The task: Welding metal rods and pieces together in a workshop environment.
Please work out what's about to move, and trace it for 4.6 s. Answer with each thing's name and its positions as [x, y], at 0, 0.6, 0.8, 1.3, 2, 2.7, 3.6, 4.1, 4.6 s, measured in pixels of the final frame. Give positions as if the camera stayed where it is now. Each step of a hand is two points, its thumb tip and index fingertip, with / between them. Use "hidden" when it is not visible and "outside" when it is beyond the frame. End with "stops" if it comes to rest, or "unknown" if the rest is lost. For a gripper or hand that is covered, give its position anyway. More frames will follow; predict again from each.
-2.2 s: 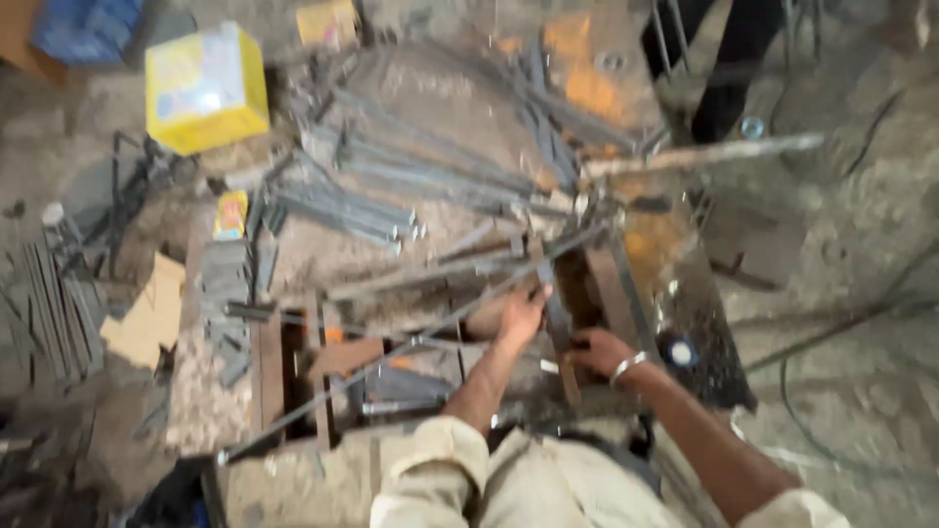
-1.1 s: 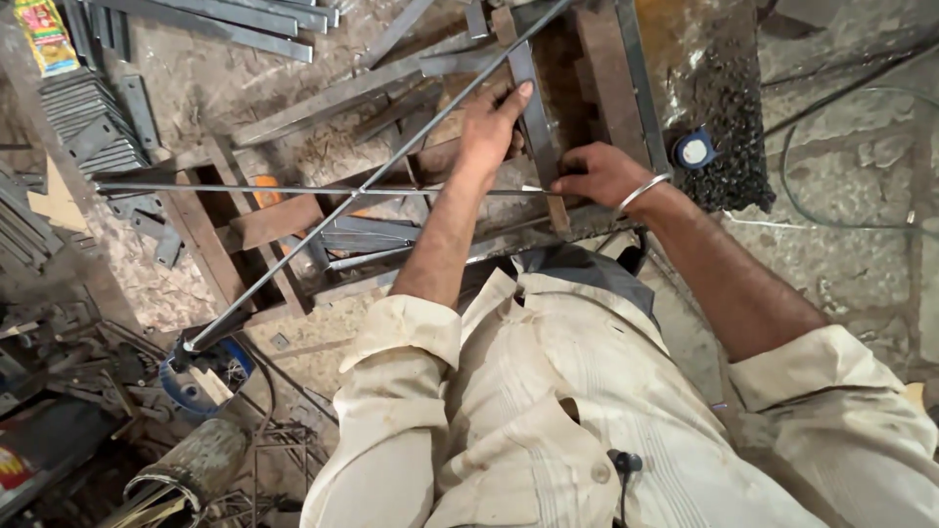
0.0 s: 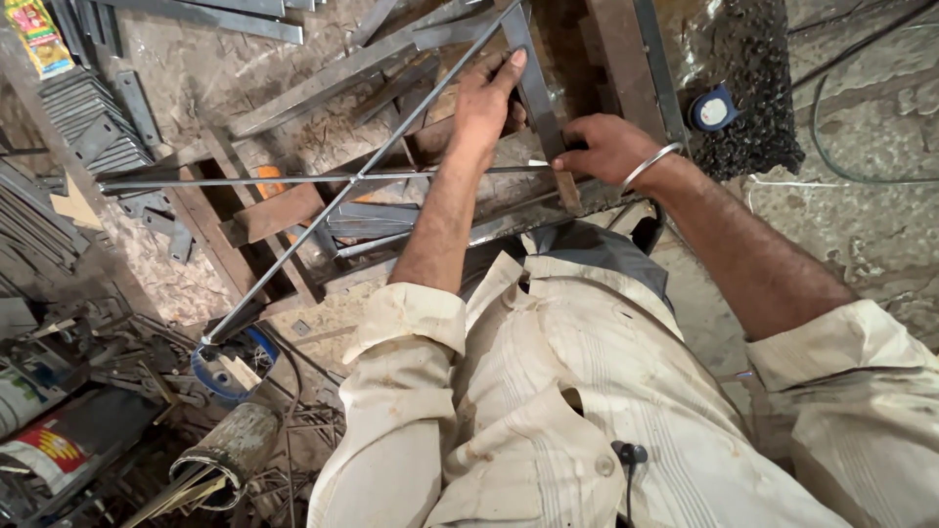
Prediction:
grey flat metal strip: [533, 84] [531, 91] [529, 90] [527, 91] [529, 98] [527, 104] [532, 115] stops
left hand: [519, 56]/[521, 59] [521, 62]/[528, 72] [518, 61]/[527, 72] [518, 63]/[525, 76] [516, 66]/[525, 78] [514, 71]/[526, 86] [516, 81]/[520, 81] [514, 84]/[519, 79] [520, 79]/[523, 81]
right hand: [554, 167]/[561, 149] [555, 172]/[564, 159] [554, 171]/[560, 162] [549, 172]/[560, 146] [547, 182]/[552, 168] [555, 180]/[563, 158] [508, 27]/[517, 30] [500, 45]/[510, 53] [503, 40]/[515, 49]

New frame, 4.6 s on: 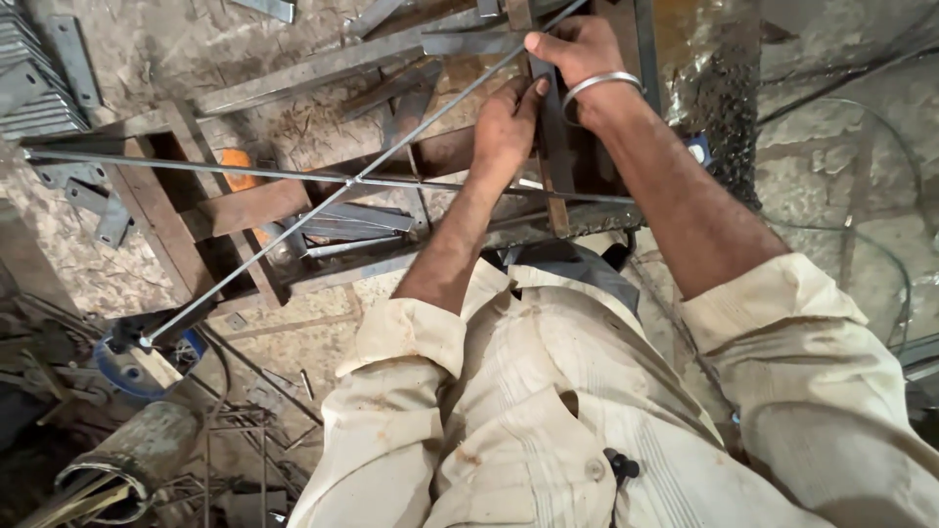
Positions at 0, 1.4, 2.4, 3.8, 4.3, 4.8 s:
grey flat metal strip: [553, 120] [537, 111] [543, 105] [552, 102] [554, 101] [559, 104]
left hand: [543, 80]/[542, 83] [519, 71]/[529, 85] [557, 62]/[536, 80] [565, 65]/[544, 72] [569, 63]/[540, 77] [563, 69]/[542, 66]
right hand: [529, 40]/[540, 50] [520, 33]/[522, 44] [554, 125]/[552, 120] [569, 188]/[585, 156] [574, 159]/[591, 131] [540, 15]/[547, 18]

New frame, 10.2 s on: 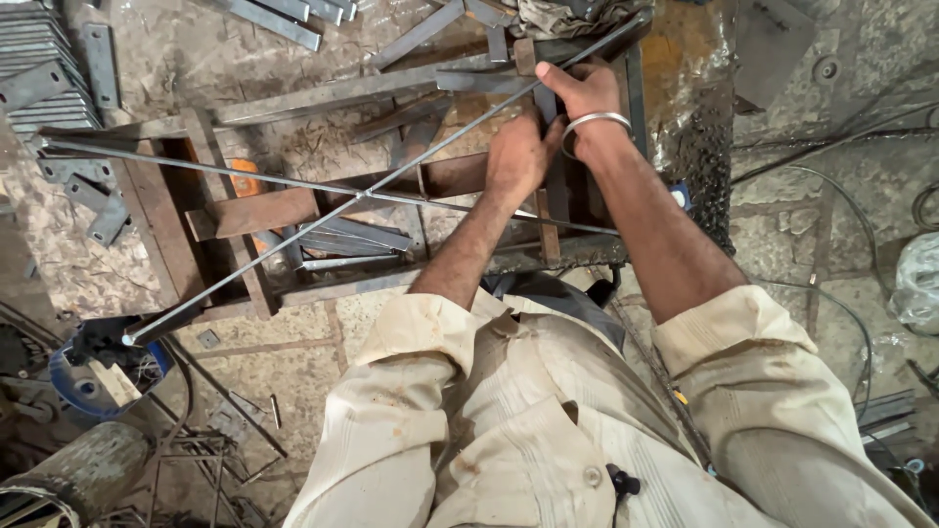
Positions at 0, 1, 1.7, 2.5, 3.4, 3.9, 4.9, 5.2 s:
black MIG welding torch: [600, 290] [600, 290] [600, 290] [606, 315] [742, 350] [693, 203] [622, 175] [620, 175]
left hand: [562, 121]/[538, 128] [559, 124]/[537, 129] [555, 130]/[530, 142] [556, 135]/[530, 148] [571, 132]/[543, 149] stops
right hand: [542, 68]/[549, 77] [550, 64]/[552, 74] [765, 273]/[754, 277] [594, 315]/[594, 315] [733, 377]/[724, 349] [707, 251]/[688, 265] [637, 202]/[631, 224] [636, 200]/[629, 225]

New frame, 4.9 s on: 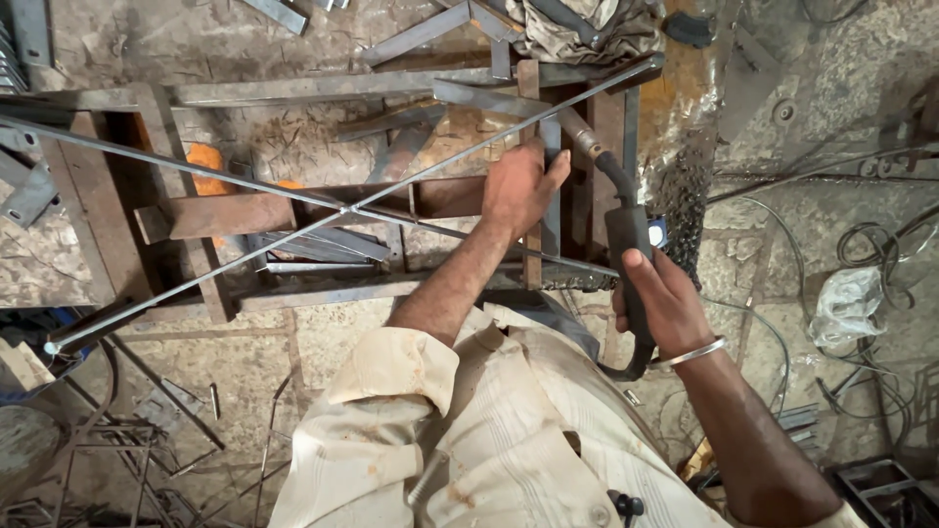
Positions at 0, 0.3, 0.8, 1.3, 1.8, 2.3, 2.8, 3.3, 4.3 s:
grey flat metal strip: [552, 185] [552, 186] [554, 183] [553, 189] [552, 187] [556, 188] [560, 178] [556, 164] [567, 169]
black MIG welding torch: [627, 227] [626, 227] [628, 225] [631, 228] [629, 227] [624, 231] [630, 225] [651, 211] [624, 212]
left hand: [569, 156]/[541, 169] [573, 157]/[542, 168] [576, 169]/[540, 177] [571, 157]/[543, 170] [569, 156]/[542, 167] [574, 156]/[546, 167] [585, 183]/[542, 150] [548, 179]/[516, 175] [585, 192]/[549, 195]
right hand: [634, 251]/[620, 266] [634, 250]/[618, 267] [633, 249]/[613, 257] [637, 251]/[622, 262] [637, 252]/[621, 265] [630, 255]/[614, 267] [637, 250]/[620, 262] [658, 237]/[641, 249] [633, 236]/[617, 247]

